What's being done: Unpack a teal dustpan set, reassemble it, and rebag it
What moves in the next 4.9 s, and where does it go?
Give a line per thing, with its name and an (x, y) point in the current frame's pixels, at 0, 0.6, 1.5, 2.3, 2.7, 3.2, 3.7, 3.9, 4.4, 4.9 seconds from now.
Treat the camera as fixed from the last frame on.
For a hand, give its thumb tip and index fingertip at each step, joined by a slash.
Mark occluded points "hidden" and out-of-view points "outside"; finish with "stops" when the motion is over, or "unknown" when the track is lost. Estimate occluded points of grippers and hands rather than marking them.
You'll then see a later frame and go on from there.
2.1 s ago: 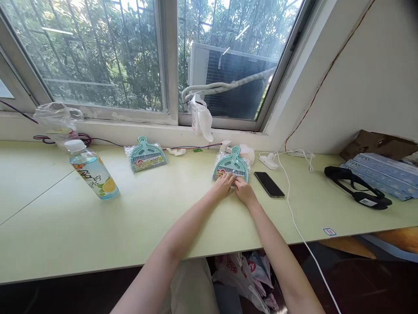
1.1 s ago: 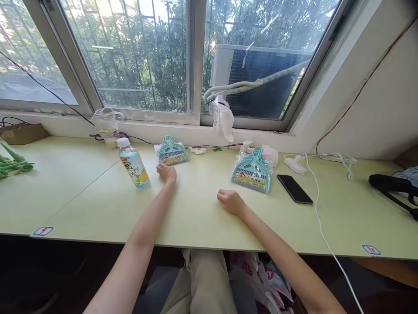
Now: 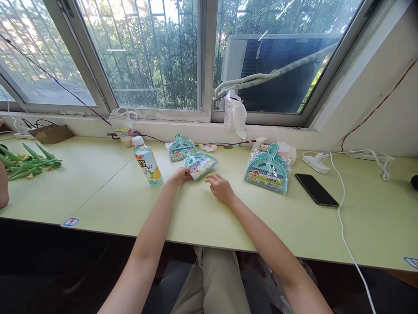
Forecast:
teal dustpan: (198, 162) (208, 162) (214, 166) (206, 158) (215, 160) (208, 169) (217, 166) (218, 165) (208, 163) (201, 159)
teal hand brush with blue bristles: (198, 162) (208, 162) (214, 165) (206, 158) (215, 160) (208, 169) (217, 166) (218, 165) (208, 165) (202, 161)
colorful paper label: (203, 167) (208, 176) (206, 178) (211, 167) (221, 170) (217, 176) (226, 172) (227, 171) (222, 175) (226, 187)
clear plastic bag: (199, 163) (210, 164) (214, 168) (208, 160) (216, 161) (207, 164) (183, 158) stops
left hand: (191, 170)/(190, 167) (197, 175)/(200, 167) (202, 165)/(205, 166) (195, 164)/(197, 161) (204, 168)/(206, 164) (188, 160)/(192, 162) (178, 163)/(168, 161) (180, 162)/(166, 156) (196, 159)/(198, 161) (192, 158)/(191, 153)
right hand: (213, 184)/(205, 183) (209, 184)/(204, 173) (208, 181)/(207, 183) (220, 170)/(220, 168) (223, 170)/(227, 171) (219, 171)/(221, 170) (229, 170)/(231, 169) (229, 169)/(230, 168) (222, 173)/(223, 172) (227, 174)/(231, 162)

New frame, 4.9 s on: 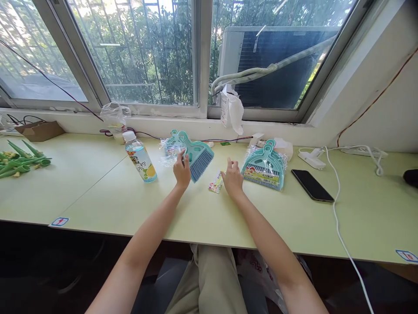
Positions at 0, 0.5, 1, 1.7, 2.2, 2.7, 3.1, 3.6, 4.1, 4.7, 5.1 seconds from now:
teal dustpan: (196, 156) (217, 168) (192, 156) (192, 187) (192, 188) (190, 179) (207, 190) (220, 199) (219, 200) (220, 201) (218, 197)
teal hand brush with blue bristles: (197, 158) (218, 165) (221, 166) (230, 192) (230, 193) (232, 185) (225, 190) (221, 199) (219, 199) (221, 201) (219, 197)
left hand: (187, 155)/(186, 150) (213, 170)/(214, 159) (177, 149)/(182, 152) (191, 169)/(189, 174) (191, 172)/(188, 174) (185, 164)/(183, 167) (204, 176)/(201, 180) (207, 175)/(208, 172) (207, 179)/(211, 177) (208, 179)/(208, 182) (207, 176)/(210, 177)
right hand: (222, 171)/(227, 159) (218, 166)/(221, 166) (225, 160)/(226, 161) (223, 181)/(232, 184) (226, 183)/(232, 182) (226, 173)/(232, 178) (219, 177)/(224, 180) (216, 184)/(221, 184) stops

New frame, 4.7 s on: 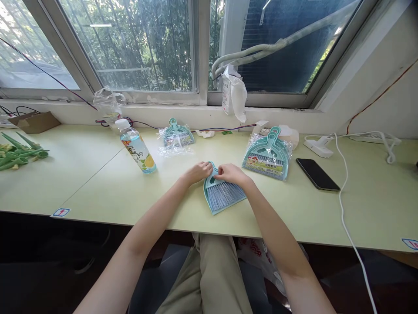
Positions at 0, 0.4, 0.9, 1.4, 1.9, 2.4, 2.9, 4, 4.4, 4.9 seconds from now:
teal dustpan: (220, 191) (218, 187) (215, 174) (196, 146) (201, 152) (210, 160) (209, 158) (213, 152) (211, 157) (209, 161)
teal hand brush with blue bristles: (221, 191) (219, 187) (215, 175) (196, 147) (203, 153) (210, 158) (209, 156) (212, 151) (210, 156) (209, 160)
colorful paper label: hidden hidden hidden (222, 179) (212, 190) (214, 168) (213, 167) (218, 155) (217, 158) (214, 162)
clear plastic bag: (174, 142) (174, 142) (174, 142) (174, 142) (174, 142) (174, 142) (174, 142) (174, 140) (175, 148) (177, 151)
left hand: (208, 169)/(208, 172) (207, 166)/(211, 166) (214, 163)/(209, 167) (188, 148)/(187, 147) (196, 158)/(193, 148) (205, 162)/(205, 154) (206, 168)/(204, 152) (187, 151)/(188, 145) (187, 154)/(182, 155) (182, 156)/(186, 157)
right hand: (215, 177)/(220, 178) (216, 176)/(219, 176) (219, 159)/(221, 163) (221, 172)/(221, 166) (218, 178)/(215, 171) (224, 160)/(224, 161) (225, 158)/(227, 156) (221, 157)/(221, 157) (220, 160)/(219, 159) (217, 162)/(218, 161)

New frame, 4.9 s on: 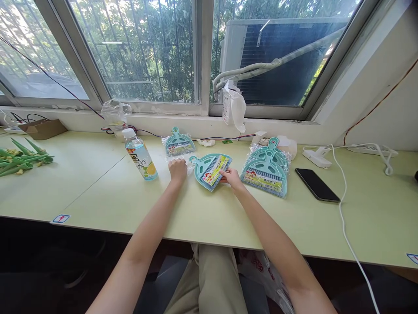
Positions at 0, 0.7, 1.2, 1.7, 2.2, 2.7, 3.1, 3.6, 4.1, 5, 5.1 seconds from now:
teal dustpan: (210, 169) (208, 167) (214, 160) (213, 159) (214, 158) (216, 156) (213, 157) (216, 156) (217, 156) stops
teal hand brush with blue bristles: (210, 168) (208, 166) (213, 159) (213, 158) (214, 157) (215, 156) (213, 157) (215, 155) (216, 155) stops
colorful paper label: (216, 171) (214, 169) (220, 165) (219, 163) (220, 162) (221, 162) (219, 163) (221, 162) (223, 165) stops
clear plastic bag: (179, 160) (194, 147) (201, 144) (204, 146) (208, 148) (210, 148) (209, 146) (211, 148) (214, 149) (219, 150) (218, 150)
left hand: (184, 164)/(187, 165) (191, 158)/(194, 156) (199, 160)/(202, 159) unknown
right hand: (218, 170)/(219, 170) (217, 169)/(217, 168) (222, 166)/(222, 166) (220, 165)/(221, 165) (221, 164)/(222, 165) (223, 163)/(234, 156) (222, 163)/(235, 151) (224, 162)/(242, 153) (233, 161)/(245, 155) (239, 159)/(252, 155) (236, 158)/(250, 154)

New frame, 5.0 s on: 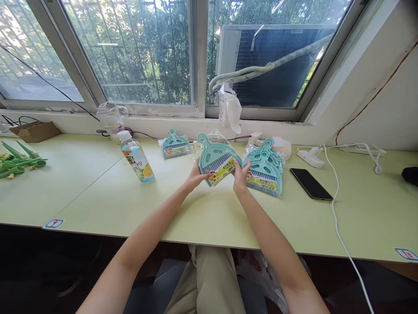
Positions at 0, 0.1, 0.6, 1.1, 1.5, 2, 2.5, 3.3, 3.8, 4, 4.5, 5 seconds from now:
colorful paper label: (221, 171) (220, 168) (221, 165) (223, 165) (222, 166) (222, 164) (226, 164) (221, 164) stops
left hand: (214, 174)/(206, 155) (212, 172)/(201, 152) (215, 169)/(204, 156) (215, 170)/(207, 158) (215, 173)/(206, 161) (217, 172)/(206, 157) (214, 167)/(213, 163) (215, 169)/(209, 164) (213, 168)/(208, 162) stops
right hand: (235, 160)/(248, 156) (232, 160)/(246, 155) (225, 163)/(245, 157) stops

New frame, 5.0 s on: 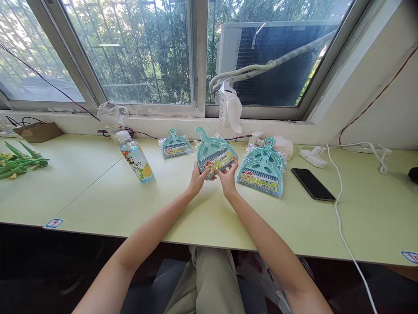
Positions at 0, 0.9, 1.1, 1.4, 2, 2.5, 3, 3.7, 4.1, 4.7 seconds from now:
teal dustpan: (215, 154) (212, 151) (201, 150) (202, 159) (204, 161) (206, 158) (210, 156) stops
teal hand brush with blue bristles: (215, 154) (212, 151) (201, 150) (202, 159) (204, 161) (206, 158) (210, 156) stops
colorful paper label: (219, 163) (215, 160) (205, 157) (203, 168) (205, 170) (208, 168) stops
clear plastic bag: (215, 155) (212, 153) (202, 152) (202, 161) (204, 163) (206, 160) (210, 158) stops
left hand: (212, 168)/(206, 162) (206, 165)/(202, 157) (197, 163)/(193, 156) (193, 169)/(194, 166) (195, 173)/(194, 171) (197, 176)/(197, 171) (192, 164)/(201, 163) (197, 162)/(193, 161) (203, 164)/(196, 159) (203, 164)/(197, 161)
right hand: (215, 168)/(236, 155) (228, 162)/(241, 153) (236, 163)/(241, 149) (220, 170)/(216, 164) (220, 166)/(219, 167) (223, 165)/(224, 157) (225, 166)/(226, 161) (221, 165)/(226, 162) stops

